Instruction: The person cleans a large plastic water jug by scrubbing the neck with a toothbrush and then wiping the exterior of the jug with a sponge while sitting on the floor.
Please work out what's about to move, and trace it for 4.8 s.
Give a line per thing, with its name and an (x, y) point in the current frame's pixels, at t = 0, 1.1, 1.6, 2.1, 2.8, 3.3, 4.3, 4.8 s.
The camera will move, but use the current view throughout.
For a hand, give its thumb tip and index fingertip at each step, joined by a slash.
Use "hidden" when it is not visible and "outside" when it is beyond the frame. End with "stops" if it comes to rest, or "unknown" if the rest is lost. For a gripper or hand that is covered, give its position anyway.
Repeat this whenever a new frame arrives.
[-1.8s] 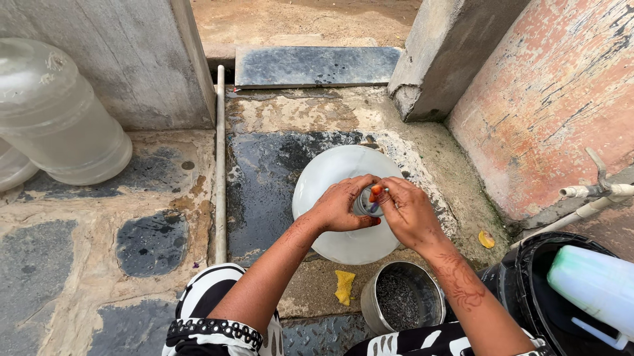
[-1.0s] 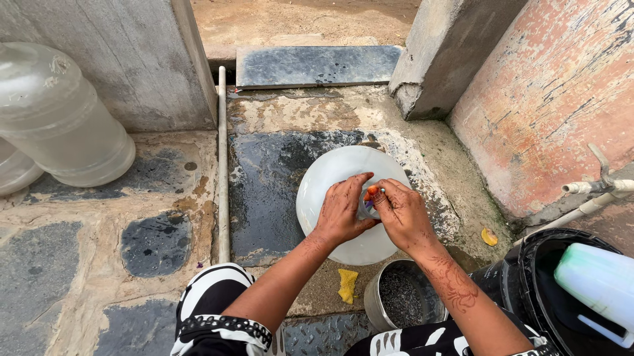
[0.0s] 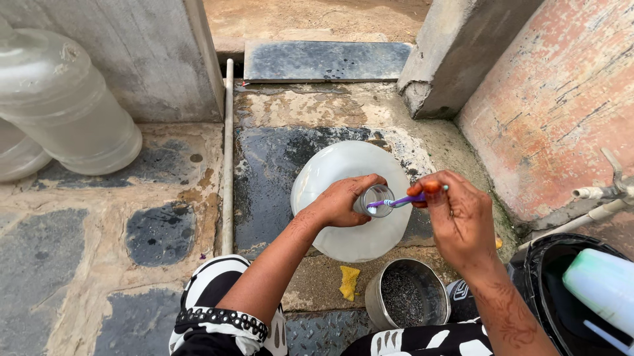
purple and teal toothbrush: (402, 201) (393, 201) (373, 205) (384, 203) (380, 199) (403, 198) (380, 200) (373, 204)
left hand: (366, 222)/(384, 184) (362, 224)/(382, 188) (363, 224)/(374, 197) (361, 223)/(380, 188) (364, 220)/(382, 174) (368, 217)/(380, 176) (365, 223)/(380, 186) (365, 224)/(379, 189)
right hand: (427, 187)/(412, 193) (414, 183)/(402, 193) (378, 192)/(377, 193) (399, 188)/(387, 198) (388, 184)/(385, 195) (428, 182)/(411, 195) (387, 187)/(380, 198) (379, 192)/(374, 199)

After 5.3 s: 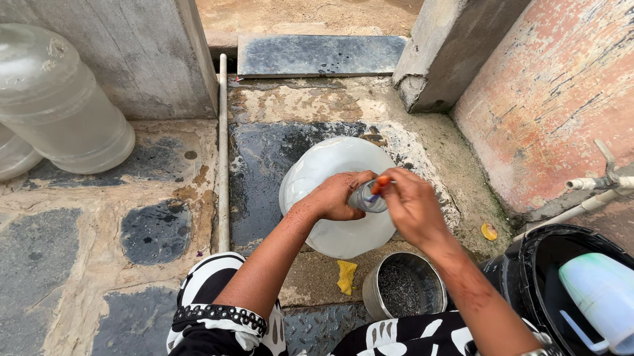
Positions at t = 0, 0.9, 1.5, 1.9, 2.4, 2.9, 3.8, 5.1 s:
large translucent plastic water jug: (341, 197) (342, 196) (342, 195) (347, 198) (343, 196) (339, 186) (324, 155) (301, 181)
purple and teal toothbrush: (376, 195) (393, 194) (405, 191) (379, 198) (381, 193) (436, 204) (395, 275) (395, 275)
yellow sponge: (346, 277) (346, 277) (346, 277) (346, 277) (346, 277) (346, 277) (343, 270) (311, 123)
left hand: (360, 219)/(374, 183) (380, 219)/(372, 171) (368, 212)/(375, 171) (366, 218)/(379, 178) (360, 214)/(374, 175) (353, 202)/(365, 168) (332, 176)/(336, 143) (292, 162)/(290, 156)
right hand: (380, 180)/(375, 193) (414, 176)/(401, 188) (436, 176)/(417, 189) (386, 181)/(383, 189) (392, 179)/(384, 190) (465, 181)/(453, 185) (345, 269)/(349, 261) (316, 145)/(314, 125)

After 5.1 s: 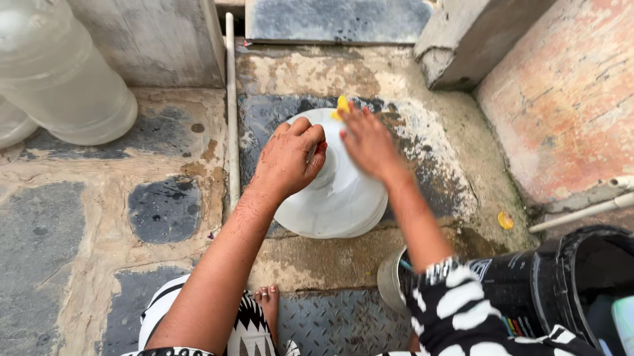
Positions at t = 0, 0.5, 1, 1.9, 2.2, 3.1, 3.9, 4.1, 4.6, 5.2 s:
large translucent plastic water jug: (329, 175) (327, 175) (324, 169) (324, 169) (325, 167) (342, 160) (334, 153) (334, 154) (328, 164) (336, 170)
yellow sponge: (342, 107) (379, 128) (360, 150) (392, 187) (385, 171) (388, 209) (388, 161) (391, 168) (344, 199) (311, 218)
left hand: (320, 153)/(317, 145) (314, 152)/(311, 145) (301, 151)/(293, 137) (280, 139)/(260, 135) (279, 136)/(261, 133) (325, 129)/(295, 104) (322, 142)/(311, 118) (320, 146)/(311, 123) (317, 147)/(306, 124) (337, 142)/(323, 125)
right hand: (343, 131)/(341, 107) (374, 147)/(381, 129) (362, 191)/(360, 153) (398, 194)/(394, 186) (388, 186)/(381, 173) (411, 206)/(389, 203) (402, 202)/(390, 171) (395, 182)/(392, 171) (336, 241)/(350, 196) (282, 255)/(300, 207)

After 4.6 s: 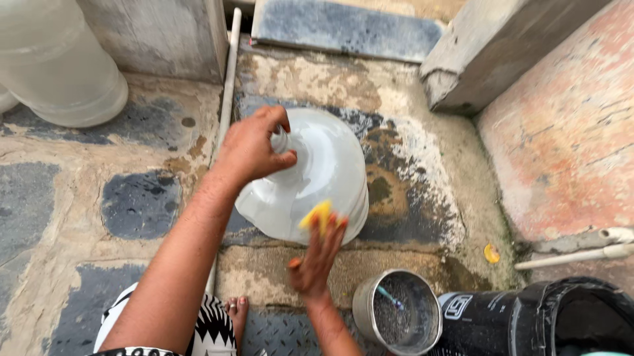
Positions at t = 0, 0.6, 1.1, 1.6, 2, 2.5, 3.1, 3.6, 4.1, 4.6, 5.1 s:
large translucent plastic water jug: (303, 176) (310, 183) (306, 199) (289, 195) (289, 187) (292, 181) (296, 176) (287, 178) (293, 189) (295, 189) (289, 187)
yellow sponge: (316, 216) (278, 232) (286, 206) (361, 210) (322, 202) (368, 212) (367, 207) (365, 202) (364, 211) (304, 239) (304, 224)
left hand: (293, 155)/(283, 129) (314, 153)/(301, 133) (300, 136)/(281, 124) (268, 140)/(251, 122) (265, 133)/(248, 117) (272, 132)/(258, 114) (282, 124)/(260, 107) (270, 123)/(251, 102) (280, 128)/(270, 116) (272, 124)/(262, 115) (261, 120)/(252, 114)
right hand: (301, 261)/(324, 212) (240, 270)/(266, 219) (235, 263)/(279, 202) (344, 242)/(362, 214) (311, 262)/(325, 211) (386, 225)/(374, 209) (377, 246)/(355, 231) (370, 209)/(371, 202) (368, 216)/(373, 206) (271, 276)/(304, 233) (271, 276)/(307, 221)

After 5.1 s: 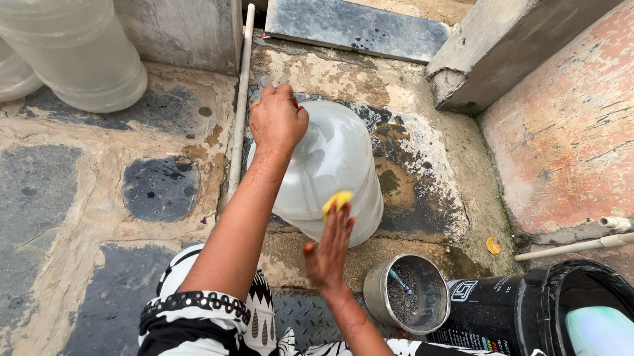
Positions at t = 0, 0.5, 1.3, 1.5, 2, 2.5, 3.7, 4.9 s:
large translucent plastic water jug: (320, 172) (322, 174) (321, 166) (317, 166) (318, 161) (317, 157) (314, 166) (320, 163)
yellow sponge: (337, 202) (318, 196) (353, 162) (343, 194) (364, 172) (350, 163) (350, 181) (335, 162)
left hand: (298, 111)/(291, 105) (305, 115)/(285, 96) (314, 117)/(298, 101) (296, 113)/(283, 104) (285, 112)/(273, 104) (281, 108)/(268, 101) (269, 102)/(263, 95) (290, 111)/(273, 103)
right hand: (309, 245)/(338, 201) (292, 245)/(320, 193) (326, 205)/(359, 167) (310, 241)/(342, 199) (345, 206)/(364, 180) (344, 208)/(351, 172) (347, 218)/(356, 188) (324, 216)/(335, 170)

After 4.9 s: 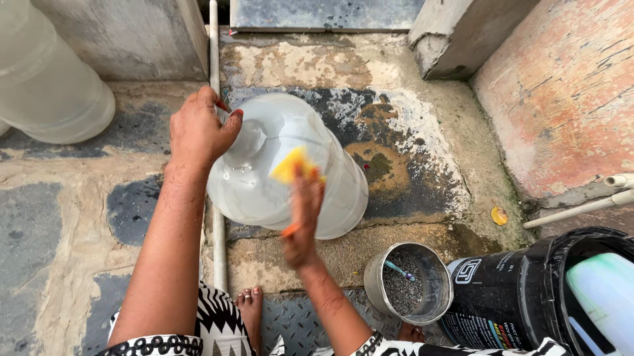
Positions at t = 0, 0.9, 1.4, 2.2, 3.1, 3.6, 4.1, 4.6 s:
yellow sponge: (293, 166) (260, 179) (192, 193) (326, 199) (342, 177) (359, 217) (365, 193) (311, 187)
left hand: (239, 115)/(219, 109) (253, 125)/(233, 116) (261, 120)/(236, 104) (251, 117)/(232, 107) (249, 118)/(231, 106) (240, 116)/(222, 105) (222, 121)/(205, 113) (215, 117)/(195, 113)
right hand: (288, 229)/(297, 173) (246, 235)/(260, 182) (160, 257)/(195, 198) (306, 235)/(332, 195) (338, 219)/(345, 184) (383, 216)/(367, 211) (384, 191)/(371, 194) (285, 234)/(310, 190)

